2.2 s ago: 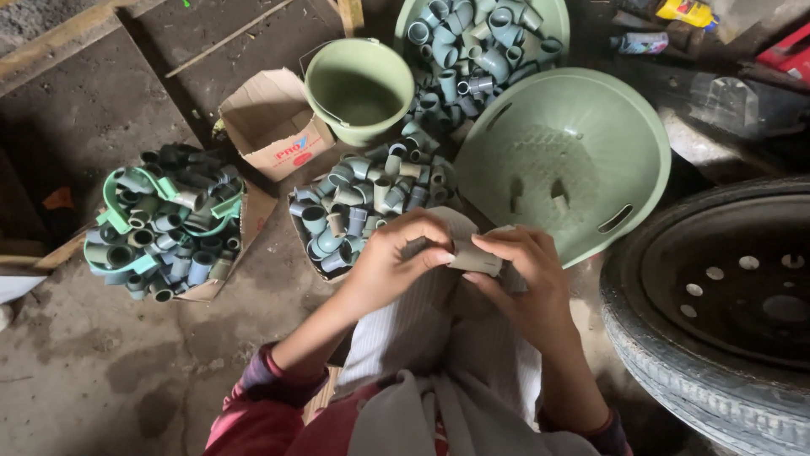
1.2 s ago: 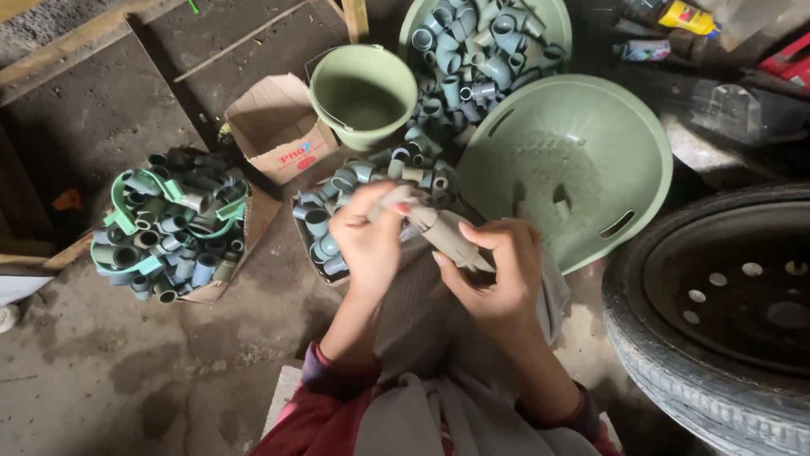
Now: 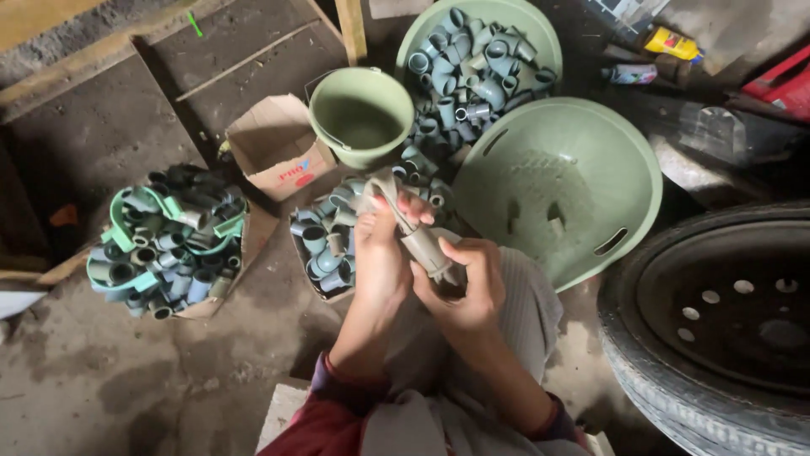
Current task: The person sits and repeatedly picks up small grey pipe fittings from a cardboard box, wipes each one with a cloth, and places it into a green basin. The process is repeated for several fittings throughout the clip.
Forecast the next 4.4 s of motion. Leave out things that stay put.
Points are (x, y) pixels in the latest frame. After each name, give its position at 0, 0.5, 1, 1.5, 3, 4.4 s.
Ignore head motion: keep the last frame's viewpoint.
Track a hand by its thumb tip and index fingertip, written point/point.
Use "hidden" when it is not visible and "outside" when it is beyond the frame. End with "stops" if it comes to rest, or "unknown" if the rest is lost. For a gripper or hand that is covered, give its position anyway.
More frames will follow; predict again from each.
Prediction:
short grey pipe fitting: (427, 251) (480, 270) (473, 240) (483, 266) (468, 214) (496, 196)
beige wiping cloth: (385, 195) (285, 120) (406, 196) (462, 200) (572, 209) (594, 215)
left hand: (373, 189)/(409, 210) (311, 120)/(337, 108) (486, 286)/(472, 200) (510, 292)/(512, 244) (492, 218)/(485, 185) (494, 191)/(498, 163)
right hand: (415, 258)/(444, 247) (474, 293)/(509, 269) (466, 252)/(490, 219) (511, 197)/(510, 168) (631, 171)/(660, 196) (593, 228)/(577, 194)

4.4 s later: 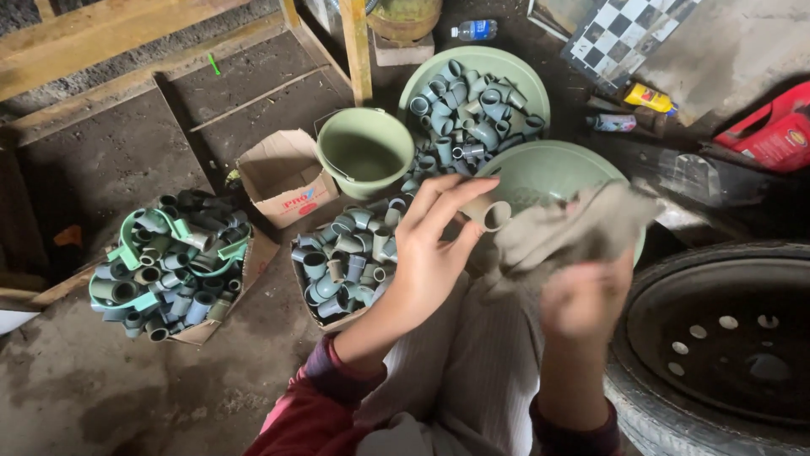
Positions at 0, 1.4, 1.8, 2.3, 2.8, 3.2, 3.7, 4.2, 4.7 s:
short grey pipe fitting: (486, 212) (483, 254) (471, 258) (469, 262) (478, 265) (465, 263) (455, 260) (446, 268) (447, 260)
beige wiping cloth: (572, 232) (511, 276) (497, 287) (494, 295) (491, 289) (477, 290) (466, 283) (467, 295) (465, 286)
left hand: (484, 209)/(487, 183) (474, 262)/(484, 244) (464, 266)/(469, 230) (469, 275)/(472, 235) (468, 283)/(463, 245) (448, 252)/(447, 234) (445, 257)/(449, 237) (439, 230)/(438, 272) (442, 258)/(439, 240)
right hand: (571, 242)/(557, 215) (482, 254)/(487, 246) (472, 268)/(470, 254) (465, 269)/(477, 259) (458, 294)/(463, 255) (446, 294)/(471, 273) (435, 298)/(452, 274) (428, 293)/(454, 276) (423, 303)/(449, 263)

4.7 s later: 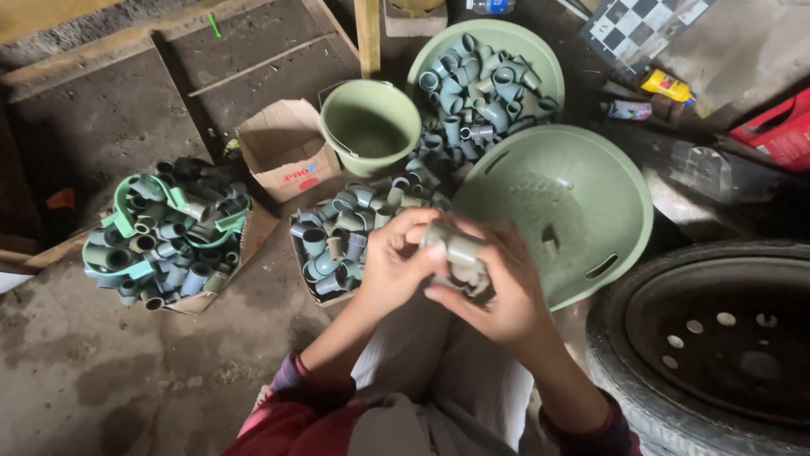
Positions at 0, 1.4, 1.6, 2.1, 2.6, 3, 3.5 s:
short grey pipe fitting: (453, 247) (437, 226) (459, 216) (482, 203) (472, 188) (467, 198) (458, 204)
beige wiping cloth: (471, 275) (534, 248) (529, 248) (502, 257) (505, 243) (505, 239) (528, 207)
left hand: (448, 245)/(445, 225) (415, 184)/(462, 210) (426, 179)/(479, 196) (452, 174)/(477, 198) (450, 168)/(465, 185) (447, 174)/(464, 198) (434, 188)/(452, 196)
right hand: (426, 290)/(455, 251) (545, 233)/(546, 203) (530, 235)/(540, 202) (537, 232)/(506, 214) (529, 202)/(503, 189) (507, 217)/(518, 177) (525, 206)/(526, 161)

